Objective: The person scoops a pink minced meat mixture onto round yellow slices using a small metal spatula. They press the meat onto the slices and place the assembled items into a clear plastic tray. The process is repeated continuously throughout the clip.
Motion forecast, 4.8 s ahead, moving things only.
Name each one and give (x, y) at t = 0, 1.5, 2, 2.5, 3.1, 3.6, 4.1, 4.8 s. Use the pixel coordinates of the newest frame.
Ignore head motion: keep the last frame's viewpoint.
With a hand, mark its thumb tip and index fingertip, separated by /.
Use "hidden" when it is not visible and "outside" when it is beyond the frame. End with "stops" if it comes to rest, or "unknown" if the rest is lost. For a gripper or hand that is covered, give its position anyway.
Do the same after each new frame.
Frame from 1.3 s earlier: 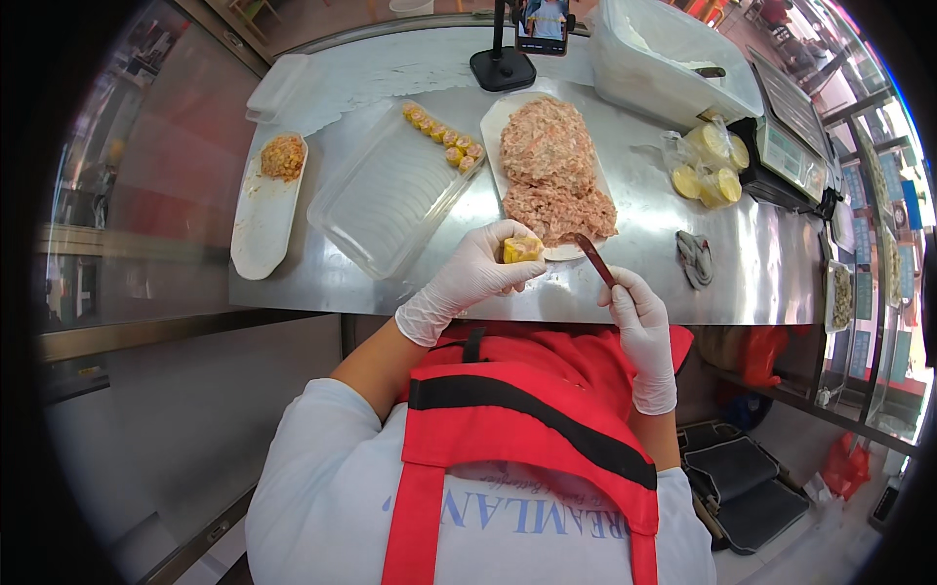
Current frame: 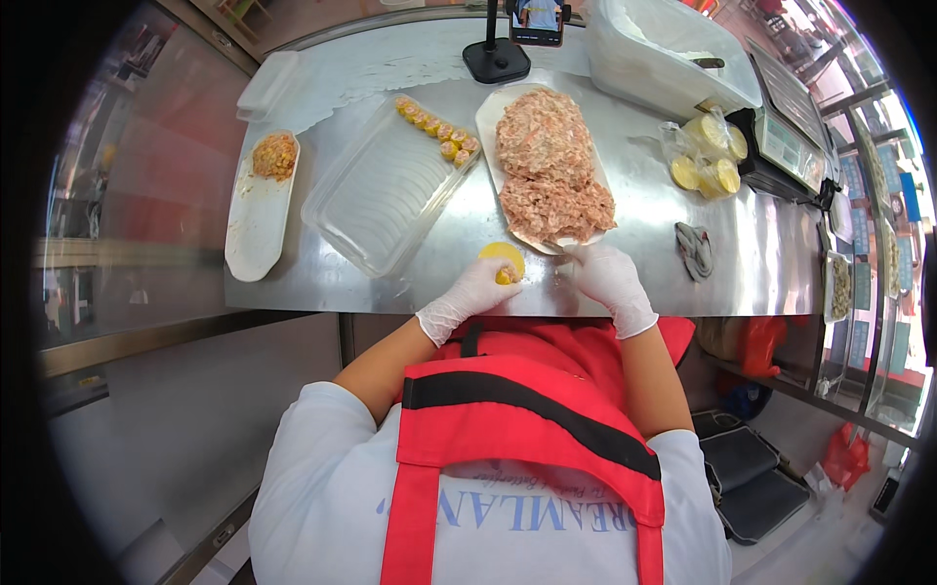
small metal spatula with a red-brown handle: (565, 252) (573, 274) (588, 272) (591, 270) (568, 276) (605, 269) (583, 271) (615, 264)
yellow wrapper dumpling with minced meat: (507, 273) (522, 253) (528, 243) (537, 247) (540, 247) (540, 243) (539, 252) (545, 234)
left hand: (519, 290)/(512, 277) (543, 265)/(533, 257) (557, 258)/(552, 231) (564, 256)/(556, 247) (556, 263)/(547, 248) (564, 261)/(565, 244) (569, 272)/(557, 259) (578, 256)/(576, 237)
right hand: (580, 263)/(573, 258) (596, 294)/(581, 276) (616, 297)/(602, 274) (612, 300)/(599, 273) (596, 304)/(583, 278) (620, 299)/(616, 273) (610, 291)/(598, 268) (626, 289)/(624, 258)

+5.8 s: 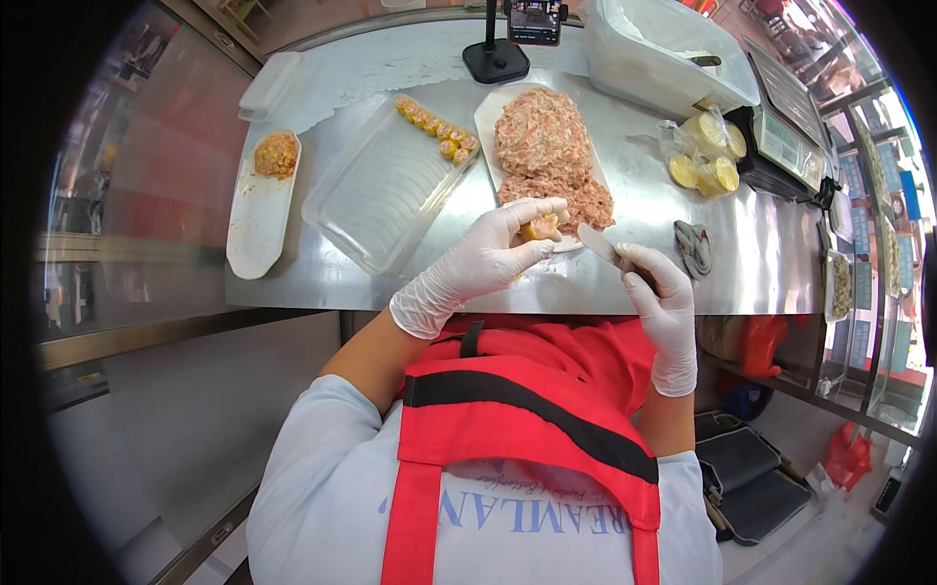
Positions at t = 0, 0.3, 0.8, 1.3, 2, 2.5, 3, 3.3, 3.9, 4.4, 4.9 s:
small metal spatula with a red-brown handle: (613, 256) (591, 260) (586, 253) (618, 247) (583, 242) (574, 242) (587, 250) (588, 258) (604, 238) (590, 270) (593, 268)
yellow wrapper dumpling with minced meat: (540, 227) (530, 227) (524, 236) (517, 225) (525, 221) (521, 226) (519, 218) (517, 220) (466, 192) (408, 144) (433, 146)
left hand: (555, 253)/(563, 204) (566, 245)/(558, 225) (555, 250)/(536, 242) (553, 239)/(532, 235) (559, 241)/(555, 221) (545, 233)/(531, 226) (556, 237)/(540, 228) (549, 229)/(530, 225) (497, 193)/(489, 188) (424, 153)/(421, 141) (440, 157)/(436, 143)
right hand: (627, 278)/(620, 251) (611, 281)/(601, 255) (614, 269)/(599, 247) (631, 273)/(624, 246) (604, 267)/(593, 240) (603, 262)/(589, 237) (607, 269)/(596, 243) (608, 276)/(595, 250) (618, 272)/(604, 246) (606, 292)/(593, 277) (607, 290)/(596, 274)

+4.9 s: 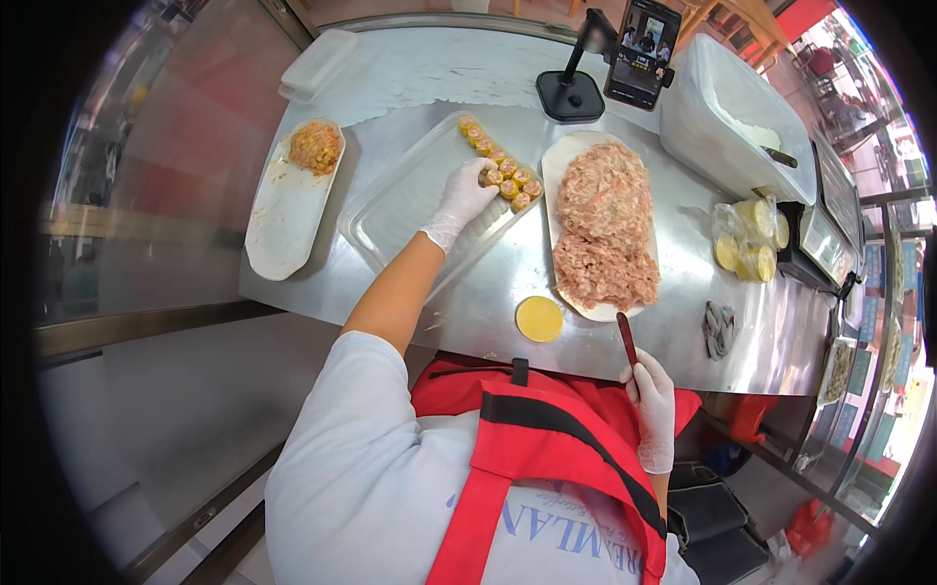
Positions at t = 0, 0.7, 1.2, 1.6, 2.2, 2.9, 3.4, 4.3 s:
small metal spatula with a red-brown handle: (628, 342) (625, 345) (617, 346) (611, 341) (611, 346) (612, 347) (614, 345) (599, 316)
round yellow dumpling wrapper: (539, 317) (539, 317) (539, 317) (539, 317) (542, 310) (547, 316) (539, 277) (564, 312)
left hand: (494, 187)/(492, 170) (494, 185)/(488, 170) (485, 191)/(482, 173) (538, 339)/(537, 323) (536, 337)/(537, 330) (539, 331)/(533, 325) (512, 253)/(529, 253) (557, 301)/(562, 296)
right hand: (637, 367)/(629, 348) (634, 371)/(626, 352) (627, 373)/(619, 354) (620, 366)/(611, 350) (620, 371)/(612, 353) (620, 371)/(612, 354) (624, 370)/(614, 352) (603, 329)/(598, 310)

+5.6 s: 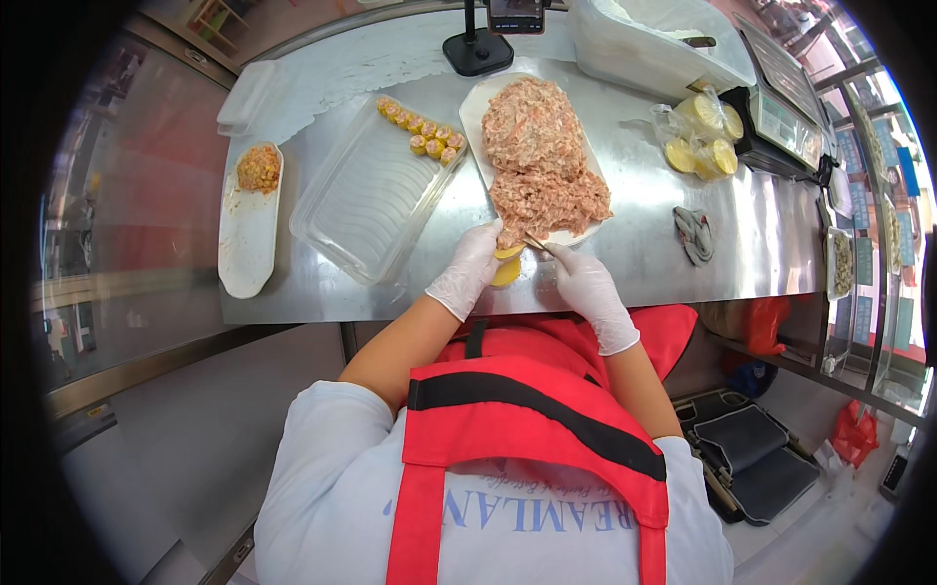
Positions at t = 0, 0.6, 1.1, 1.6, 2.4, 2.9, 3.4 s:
small metal spatula with a red-brown handle: (543, 247) (537, 266) (564, 268) (571, 272) (577, 278) (574, 282) hidden
round yellow dumpling wrapper: (508, 247) (511, 258) (528, 253) (537, 258) (565, 279) (562, 292) (569, 300)
left hand: (499, 219)/(510, 220) (499, 233)/(521, 239) (530, 278)/(538, 247) (547, 281)/(550, 270) (565, 307)/(592, 273) (567, 313)/(590, 291) (575, 331)/(594, 309)
right hand: (560, 261)/(550, 248) (563, 281)/(550, 270) (595, 287)/(581, 273) (603, 288)/(589, 278) (608, 295)/(601, 291) (609, 299)/(605, 295) (605, 305)/(605, 300)

